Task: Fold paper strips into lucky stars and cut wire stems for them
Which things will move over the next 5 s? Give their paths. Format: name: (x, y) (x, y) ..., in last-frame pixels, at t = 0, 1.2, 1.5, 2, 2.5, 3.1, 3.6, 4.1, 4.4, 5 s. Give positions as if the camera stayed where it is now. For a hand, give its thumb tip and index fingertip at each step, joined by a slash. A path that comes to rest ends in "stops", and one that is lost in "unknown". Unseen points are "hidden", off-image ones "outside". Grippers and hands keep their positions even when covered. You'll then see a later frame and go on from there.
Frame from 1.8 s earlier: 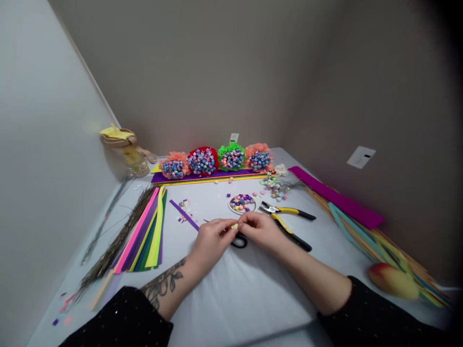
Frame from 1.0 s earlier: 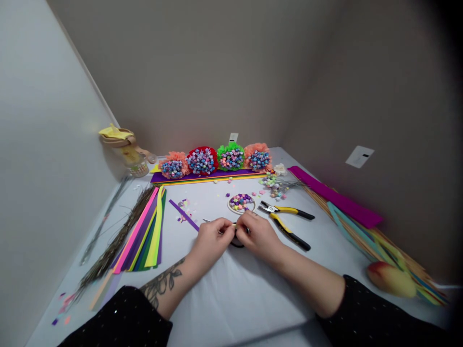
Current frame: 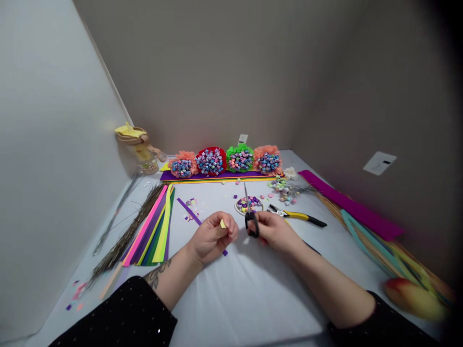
small pale yellow paper star: (223, 224) (220, 206) (220, 206) (220, 205) (220, 207) (221, 208) (251, 238) (236, 219) (240, 221) (243, 225)
black-handled scissors: (250, 214) (240, 224) (241, 224) (241, 223) (241, 223) (247, 216) (237, 218) (237, 231) stops
left hand: (232, 228)/(225, 229) (218, 209)/(218, 215) (218, 209)/(218, 215) (218, 208)/(217, 215) (219, 208)/(218, 216) (223, 208)/(223, 214) (250, 236)/(247, 242) (236, 219)/(237, 225) (238, 222)/(238, 228) (238, 226)/(242, 224)
right hand: (247, 224)/(252, 231) (242, 234)/(250, 234) (244, 233)/(250, 233) (247, 232)/(250, 232) (247, 234)/(252, 235) (248, 226)/(256, 229) (245, 233)/(244, 217) (243, 234)/(242, 217) (247, 225)/(243, 223) (245, 227)/(250, 232)

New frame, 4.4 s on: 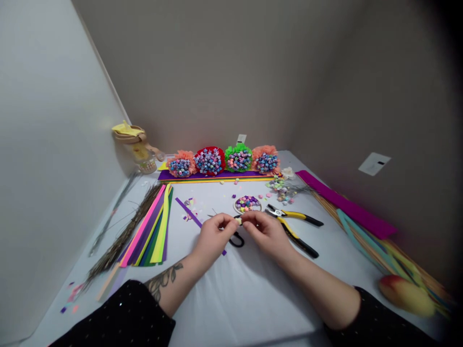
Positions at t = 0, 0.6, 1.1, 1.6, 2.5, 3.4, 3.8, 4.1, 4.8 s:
left hand: (237, 221)/(236, 228) (237, 225)/(241, 223) (239, 230)/(246, 222) (237, 224)/(242, 220) (239, 227)/(244, 223) (240, 229)/(246, 225) (239, 225)/(242, 221) stops
right hand: (246, 225)/(242, 222) (244, 227)/(248, 232) (244, 227)/(247, 231) (246, 224)/(246, 227) (247, 225)/(244, 230) (248, 229)/(245, 235) (248, 227)/(245, 231) stops

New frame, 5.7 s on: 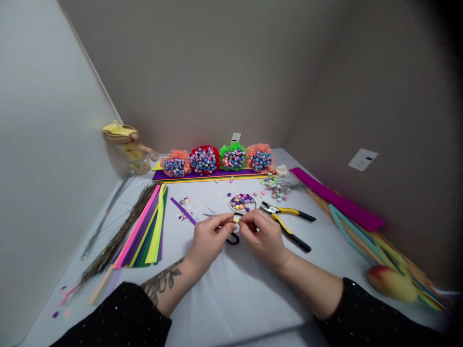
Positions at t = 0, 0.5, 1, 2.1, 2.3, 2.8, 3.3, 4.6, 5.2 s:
small pale yellow paper star: (237, 219) (235, 222) (234, 223) (235, 220) (236, 221) (236, 225) (239, 222) (236, 230) (226, 218)
left hand: (232, 224)/(234, 216) (232, 224)/(236, 218) (232, 225)/(238, 220) (232, 224)/(236, 220) (232, 224)/(237, 220) (234, 226)/(240, 223) (231, 226)/(235, 217) (231, 230)/(235, 230) (226, 221)/(229, 218)

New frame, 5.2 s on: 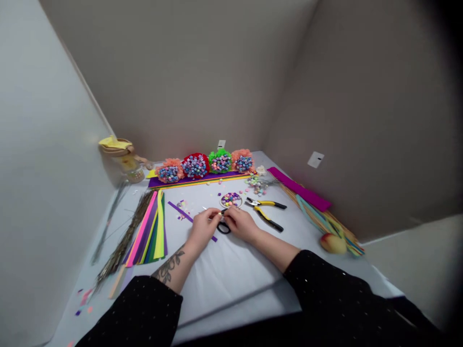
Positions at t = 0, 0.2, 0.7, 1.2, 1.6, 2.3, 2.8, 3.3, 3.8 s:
red and yellow mango: (333, 243) (333, 243) (334, 242) (303, 199) (284, 172) (260, 156) stops
light blue paper strips: (312, 216) (312, 216) (312, 216) (312, 216) (312, 216) (312, 216) (312, 216) (297, 205) (296, 207)
right hand: (227, 218)/(226, 220) (231, 223)/(229, 224) (320, 248)/(321, 234) unknown

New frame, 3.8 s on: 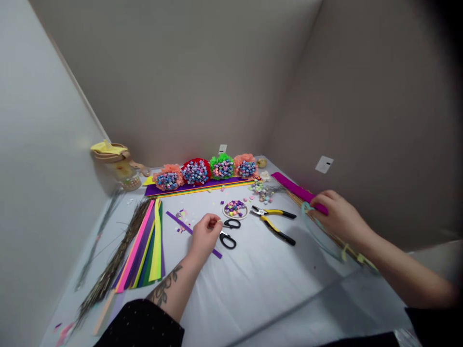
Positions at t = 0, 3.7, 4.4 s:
bundle of thin silver wires: (98, 236) (158, 163) (246, 207)
light blue paper strips: (310, 218) (322, 229) (322, 229)
left hand: (221, 222)/(220, 223) (218, 217)/(218, 215) (213, 214)/(214, 211)
right hand: (310, 209)/(309, 209) (169, 151)/(169, 148) (251, 215)/(239, 206)

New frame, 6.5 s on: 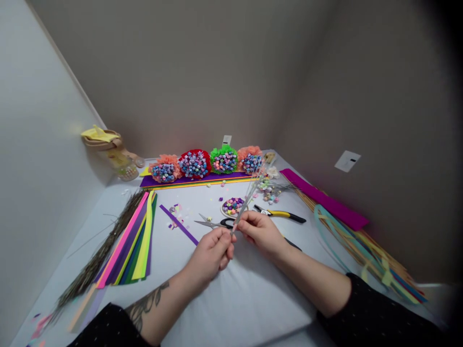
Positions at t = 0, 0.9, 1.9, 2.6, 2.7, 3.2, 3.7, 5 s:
bundle of thin silver wires: (242, 209) (244, 208) (242, 203) (249, 209) (249, 208) (230, 207) stops
right hand: (236, 222)/(237, 228) (237, 225)/(239, 230) (238, 224)/(236, 226) (242, 229)/(243, 231) (240, 231)/(242, 232) (249, 225)/(251, 232) (244, 227)/(247, 227) (237, 225)/(235, 220)

